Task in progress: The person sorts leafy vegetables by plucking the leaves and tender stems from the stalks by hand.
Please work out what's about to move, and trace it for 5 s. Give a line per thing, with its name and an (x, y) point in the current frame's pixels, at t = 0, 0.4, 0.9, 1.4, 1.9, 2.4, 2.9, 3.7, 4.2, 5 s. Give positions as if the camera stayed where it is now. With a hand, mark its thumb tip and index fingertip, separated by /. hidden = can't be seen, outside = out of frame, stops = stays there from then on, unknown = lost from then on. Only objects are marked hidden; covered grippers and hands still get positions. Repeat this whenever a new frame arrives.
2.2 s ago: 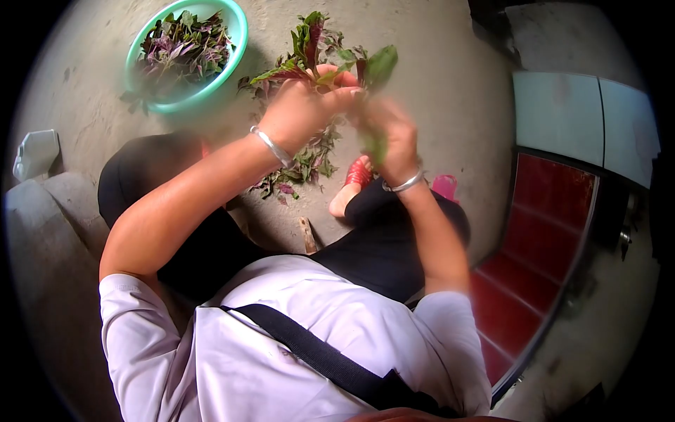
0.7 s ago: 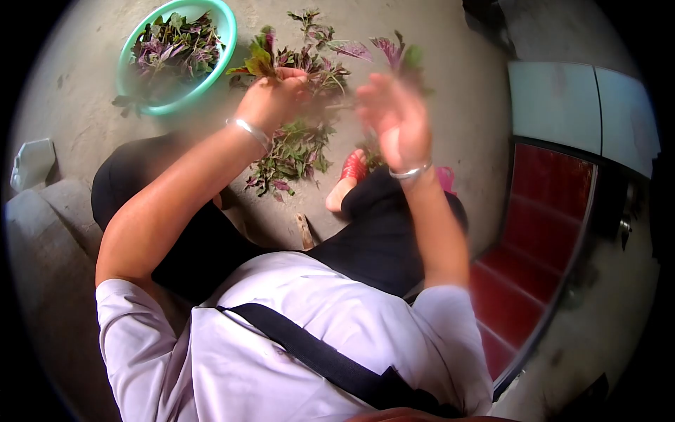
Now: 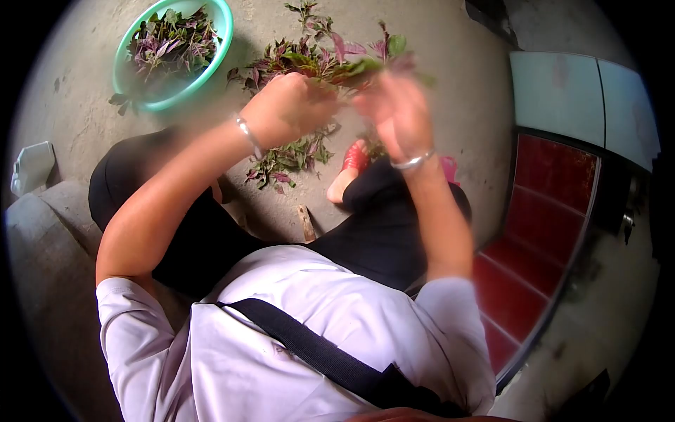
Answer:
purple-green amaranth stalk: (374, 63) (385, 57) (412, 59) (375, 84) (438, 156) hidden hidden hidden hidden hidden
slender purple-green amaranth stalk: hidden hidden hidden hidden hidden hidden hidden (334, 26) (372, 46) (413, 62)
left hand: (336, 105)/(325, 110) (323, 79)/(323, 89) (298, 100)/(293, 93) (329, 127)/(340, 94) (278, 99)/(283, 79) (280, 151)/(294, 131) (270, 155)/(280, 129) (327, 88)/(329, 87) (322, 110)/(324, 96) (288, 107)/(292, 81)
right hand: (392, 72)/(375, 78) (389, 74)/(364, 75) (407, 68)/(386, 70) (362, 105)/(361, 101) (434, 165)/(435, 168) (425, 110)/(423, 108) (301, 89)/(300, 97) (324, 92)/(321, 96) (365, 72)/(361, 81) (412, 67)/(391, 66)

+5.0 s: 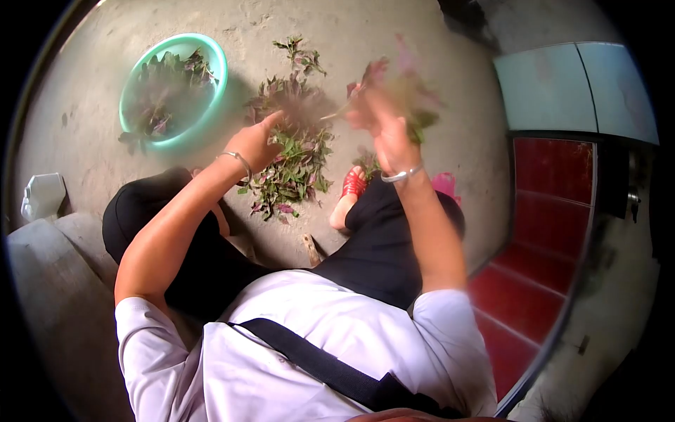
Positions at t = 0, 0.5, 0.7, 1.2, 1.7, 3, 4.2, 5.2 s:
slender purple-green amaranth stalk: (380, 87) (365, 84) (360, 86) (330, 90) (318, 94) (344, 98) (323, 112) (444, 140)
left hand: (280, 140)/(282, 117) (319, 131)/(317, 136) (309, 132)/(303, 138) (306, 98)/(313, 115) (282, 99)/(289, 107) (276, 150)/(278, 131) (316, 146)/(307, 154) (267, 157)/(269, 139)
right hand: (378, 91)/(361, 93) (357, 100)/(345, 95) (348, 100)/(339, 102) (335, 124)/(336, 109) (325, 129)/(330, 126) (362, 108)/(352, 109) (331, 136)/(331, 126) (440, 158)/(442, 160)

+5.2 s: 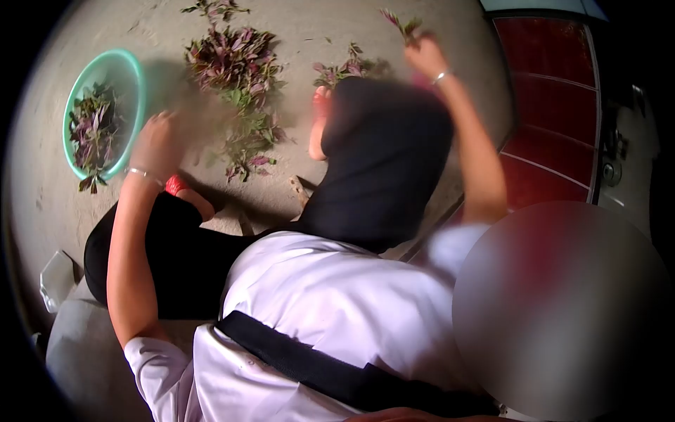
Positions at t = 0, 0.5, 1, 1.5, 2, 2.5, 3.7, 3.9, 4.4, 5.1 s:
large branching amaranth stalk: hidden hidden (218, 59) (214, 42) outside (159, 50) (158, 59) (163, 55) (179, 18) (192, 10)
left hand: (189, 133)/(185, 113) (222, 165)/(219, 138) (202, 162)/(199, 131) (201, 161)/(198, 132) (181, 84)/(186, 71) (179, 63)/(189, 69) (171, 77)/(182, 58) (175, 71)/(182, 54) (177, 73)/(181, 64) (155, 86)/(168, 61)
right hand: (405, 50)/(410, 51) (363, 40)/(364, 39) (217, 76)/(228, 76) (241, 39)/(243, 44) (228, 32)/(230, 44) (216, 57)/(216, 65) (222, 58)/(225, 54) (221, 60)/(221, 63) (219, 60)/(215, 72) (227, 55)/(226, 66)

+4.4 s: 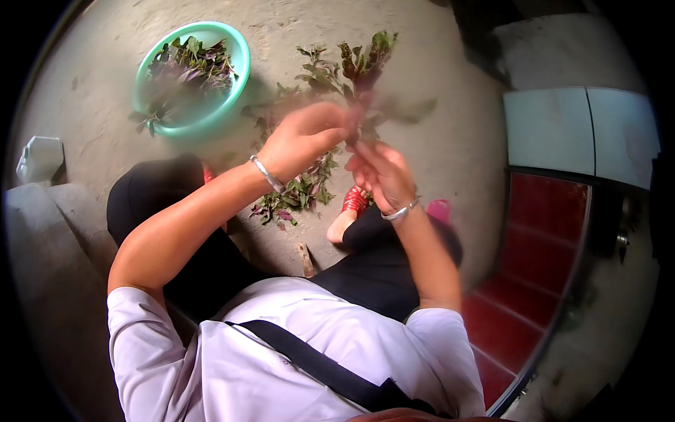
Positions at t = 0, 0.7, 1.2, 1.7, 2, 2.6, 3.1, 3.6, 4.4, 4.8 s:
large branching amaranth stalk: (364, 95) (376, 99) (364, 102) (355, 113) (388, 103) (370, 120) (352, 110) (351, 107) (406, 103) (378, 109)
left hand: (344, 133)/(347, 128) (330, 129)/(348, 121) (343, 111)/(342, 90) (328, 106)/(327, 87) (279, 71)/(277, 54) (344, 126)/(338, 139) (333, 119)/(343, 138) (334, 127)/(332, 119) (302, 118)/(304, 121) (336, 123)/(333, 97)
right hand: (365, 144)/(353, 147) (369, 144)/(359, 148) (360, 147)/(351, 157) (363, 147)/(354, 153) (376, 144)/(367, 147) (382, 141)/(378, 138) (379, 141)/(379, 138) (384, 141)/(386, 135) (391, 140)/(382, 140) (371, 149)/(362, 154)

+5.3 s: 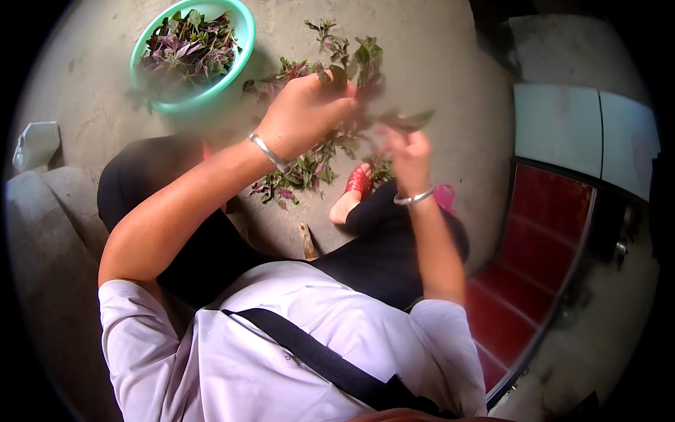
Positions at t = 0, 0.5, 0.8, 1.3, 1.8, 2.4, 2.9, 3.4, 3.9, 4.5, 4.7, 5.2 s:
large branching amaranth stalk: (367, 97) (369, 122) (370, 125) (369, 131) (362, 135) (363, 133) (363, 133) (362, 132) stops
left hand: (357, 104)/(351, 100) (361, 126)/(356, 125) (359, 120)/(355, 118) (371, 131)/(369, 129) (358, 123)/(359, 135) (356, 118)/(359, 128) (357, 121)/(360, 129) (355, 119)/(356, 127) (354, 112)/(357, 121) (351, 107)/(354, 119) (347, 108)/(351, 119) (354, 121)/(355, 121)
right hand: (388, 125)/(379, 125) (378, 126)/(380, 124) (385, 130)/(379, 122) (381, 129)/(373, 124) (382, 131)/(376, 127) (386, 134)/(386, 126) (386, 138)/(389, 126) (387, 144)/(388, 135) stops

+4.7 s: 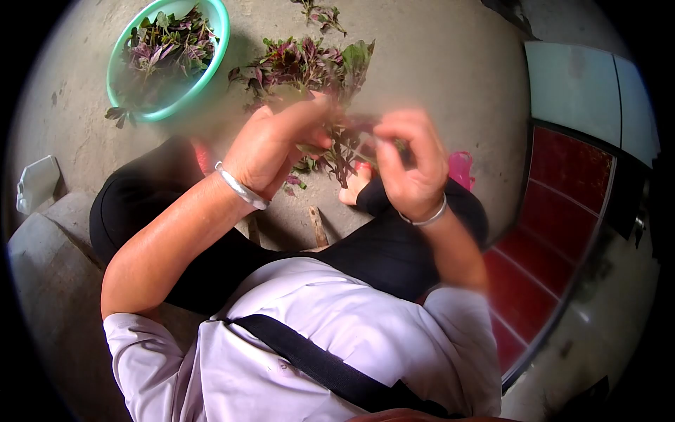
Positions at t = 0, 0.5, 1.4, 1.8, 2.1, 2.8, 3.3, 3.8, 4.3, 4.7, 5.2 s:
large branching amaranth stalk: (344, 120) (346, 120) (353, 129) (355, 126) (354, 128) (354, 131) (352, 132) (352, 130) (359, 132) (359, 130) (354, 134)
left hand: (324, 100)/(332, 112) (334, 115)/(339, 112) (348, 133)/(346, 132) (351, 132)/(347, 132) (346, 134)/(344, 124) (336, 119)/(342, 124) (336, 120)/(341, 123) (339, 128)/(344, 132) (344, 137)/(343, 125) (341, 127)/(341, 118) (337, 112)/(344, 115)
right hand: (387, 139)/(387, 129) (385, 137)/(382, 125) (362, 125)/(365, 125) (362, 128)/(364, 125) (363, 130)/(366, 126) (369, 126)/(368, 128) (369, 126)/(367, 134) (367, 131)/(370, 125) (368, 126)/(370, 127) (367, 127)/(368, 127) (378, 121)/(375, 122)

